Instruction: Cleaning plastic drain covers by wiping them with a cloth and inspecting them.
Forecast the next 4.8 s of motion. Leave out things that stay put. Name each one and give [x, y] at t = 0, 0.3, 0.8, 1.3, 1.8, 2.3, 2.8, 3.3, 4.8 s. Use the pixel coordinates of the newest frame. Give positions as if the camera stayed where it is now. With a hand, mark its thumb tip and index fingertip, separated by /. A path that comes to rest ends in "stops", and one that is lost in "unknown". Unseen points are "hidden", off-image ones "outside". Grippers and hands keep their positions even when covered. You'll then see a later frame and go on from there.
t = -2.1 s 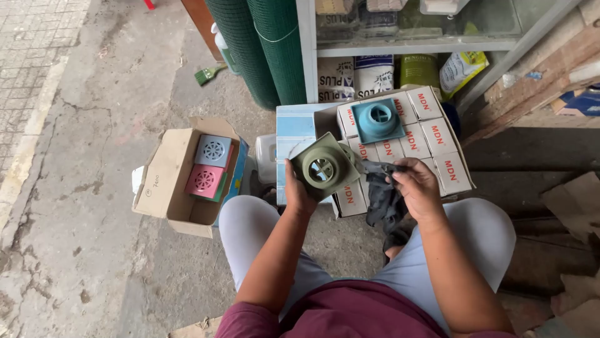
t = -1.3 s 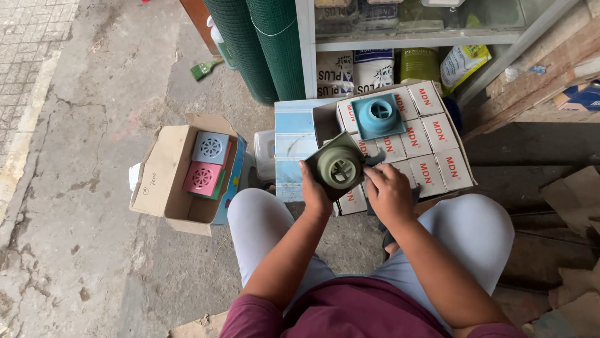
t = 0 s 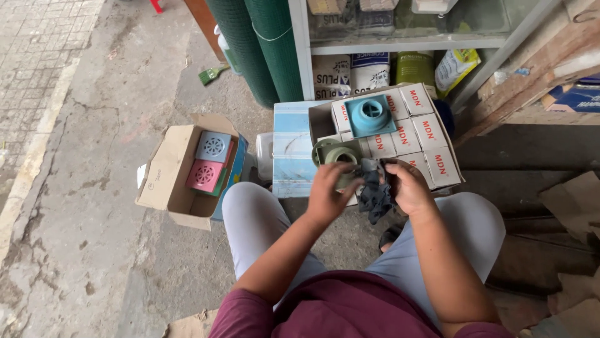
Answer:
olive green square plastic drain body: [341, 159] [341, 159] [341, 159] [341, 159] [341, 159] [341, 159] [341, 159] [341, 159] [350, 138]
dark gray cloth: [374, 190] [371, 201] [361, 213] [367, 215] [364, 216] [363, 215] [361, 212] [362, 218] [401, 132]
left hand: [363, 183]/[356, 166] [364, 189]/[358, 185] [344, 210]/[342, 206] [331, 230]/[332, 220] [343, 224]/[342, 220] [329, 233]/[328, 233] [341, 217]/[338, 216] [355, 236]/[340, 211] [323, 128]/[326, 132]
right hand: [389, 167]/[382, 162] [372, 181]/[367, 176] [352, 203]/[347, 199] [355, 210]/[349, 204] [354, 214]/[348, 210] [358, 208]/[352, 202] [357, 206]/[351, 201] [354, 205]/[349, 197] [409, 106]/[412, 98]

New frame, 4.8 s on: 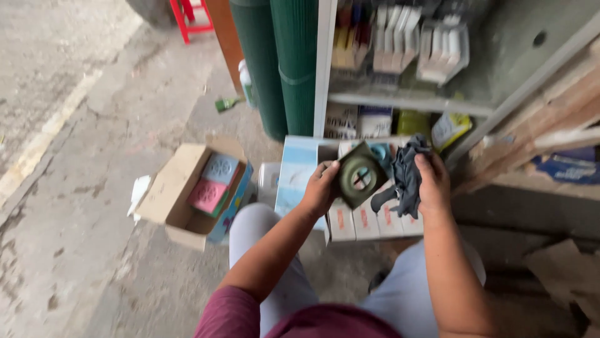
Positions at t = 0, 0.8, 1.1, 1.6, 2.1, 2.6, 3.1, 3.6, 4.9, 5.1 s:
olive green square plastic drain body: [359, 176] [355, 166] [355, 163] [345, 168] [345, 137] [346, 153] [355, 164] [354, 161] [359, 154] [362, 171]
dark gray cloth: [407, 177] [381, 156] [391, 152] [349, 148] [347, 144] [369, 154] [375, 145] [369, 168] [354, 166] [380, 158]
left hand: [337, 164]/[338, 168] [334, 148]/[338, 159] [327, 144]/[335, 152] [331, 149]/[337, 158] [324, 147]/[330, 155] [322, 144]/[328, 149] [337, 148]/[340, 155] [342, 146]/[343, 159] [340, 148]/[352, 166] [353, 151]/[362, 161]
right hand: [416, 154]/[418, 148] [374, 157]/[377, 148] [387, 149]/[395, 142] [348, 154]/[349, 147] [340, 158]/[338, 159] [361, 157]/[374, 140] [385, 139]/[380, 133] [371, 150]/[369, 143] [351, 177]/[351, 169] [377, 157]/[385, 143]

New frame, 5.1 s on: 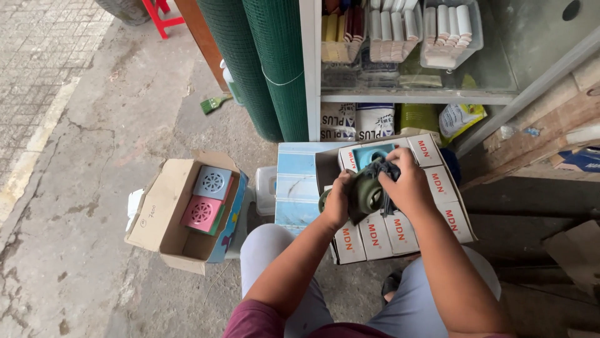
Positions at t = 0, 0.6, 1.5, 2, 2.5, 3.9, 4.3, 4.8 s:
olive green square plastic drain body: [366, 192] [348, 167] [352, 159] [362, 161] [350, 161] [350, 179] [349, 182] [353, 183]
dark gray cloth: [385, 177] [398, 193] [359, 216] [351, 206] [394, 199] [382, 180] [379, 197] [385, 176]
left hand: [354, 171]/[365, 178] [324, 157]/[342, 156] [322, 170]/[334, 173] [326, 171]/[341, 169] [317, 155]/[334, 157] [331, 165]/[335, 174] [328, 167]/[332, 176] [334, 165]/[340, 173]
right hand: [381, 176]/[390, 159] [350, 203]/[345, 198] [357, 193]/[348, 187] [347, 191]/[344, 184] [389, 184]/[384, 177] [377, 177]/[383, 164] [371, 200]/[374, 181] [381, 180]/[393, 166]

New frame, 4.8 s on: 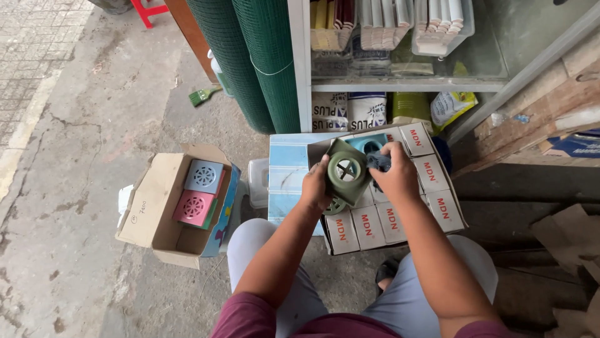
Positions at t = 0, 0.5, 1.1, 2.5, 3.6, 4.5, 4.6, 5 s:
olive green square plastic drain body: [346, 173] [345, 170] [349, 177] [350, 176] [356, 178] [355, 184] [355, 187] [349, 168]
dark gray cloth: [379, 164] [389, 184] [378, 184] [378, 172] [386, 177] [388, 175] [375, 173] [356, 186]
left hand: [327, 155]/[333, 163] [315, 151]/[333, 157] [330, 158]/[335, 168] [331, 160]/[333, 173] [331, 163]/[339, 171] [318, 154]/[346, 174] [328, 160]/[350, 182] [316, 154]/[341, 170]
right hand: [375, 169]/[386, 154] [381, 168]/[384, 160] [374, 167]/[373, 158] [374, 164]/[371, 155] [379, 164]/[384, 156] [383, 167]/[389, 156] [371, 176]/[370, 162] [343, 192]/[340, 187]

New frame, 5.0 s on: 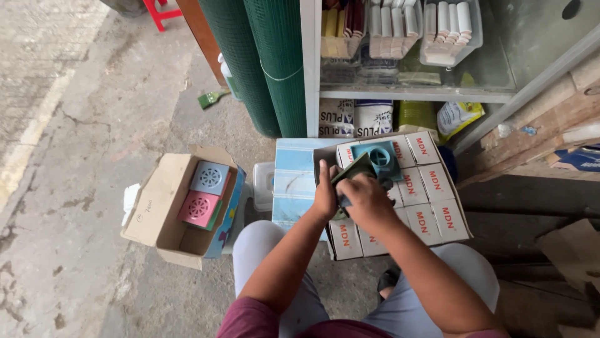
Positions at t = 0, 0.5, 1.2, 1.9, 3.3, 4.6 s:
olive green square plastic drain body: [354, 175] [362, 188] [338, 167] [340, 178] [352, 184] [338, 166]
dark gray cloth: [361, 192] [392, 181] [356, 198] [362, 188] [368, 184] [363, 175]
left hand: [323, 160]/[347, 177] [325, 160]/[356, 178] [309, 154]/[326, 154] [316, 164]/[323, 167] [338, 175]/[339, 188] [315, 166]/[326, 169]
right hand: [348, 198]/[345, 193] [382, 175]/[388, 167] [361, 205]/[354, 198] [362, 199]/[360, 188] [357, 180]/[367, 183] [347, 200]/[339, 204]

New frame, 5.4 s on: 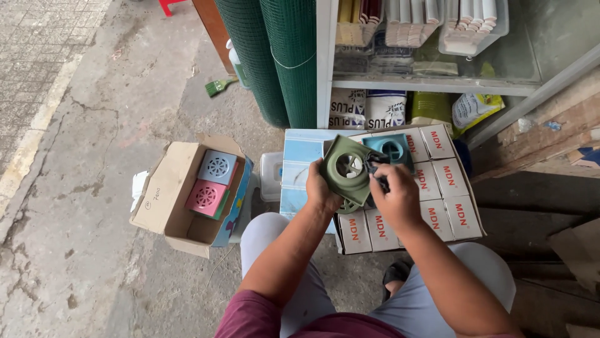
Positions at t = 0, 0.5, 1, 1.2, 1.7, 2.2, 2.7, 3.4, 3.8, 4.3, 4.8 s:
olive green square plastic drain body: [349, 169] [342, 164] [347, 157] [353, 159] [365, 174] [361, 179] [356, 173] [352, 161] [354, 157] [344, 136] [339, 136]
dark gray cloth: [379, 174] [361, 187] [365, 196] [367, 204] [428, 165] [376, 187] [380, 189] [402, 185] [390, 179] [386, 195] [413, 178]
left hand: [323, 158]/[335, 161] [315, 162]/[326, 164] [330, 167]/[338, 173] [341, 170]/[347, 174] [338, 161]/[342, 170] [342, 162]/[347, 171] [328, 160]/[333, 166] [321, 154]/[338, 151] [320, 152]/[336, 150] [323, 148]/[329, 151] [314, 138]/[319, 139]
right hand: [372, 174]/[376, 176] [360, 182]/[361, 187] [359, 181]/[364, 180] [368, 178]/[380, 176] [447, 144]/[461, 144] [373, 189]/[367, 179] [376, 178]/[380, 179] [426, 156]/[439, 155] [381, 179]/[391, 170] [389, 165]/[406, 162] [436, 148]/[446, 148]

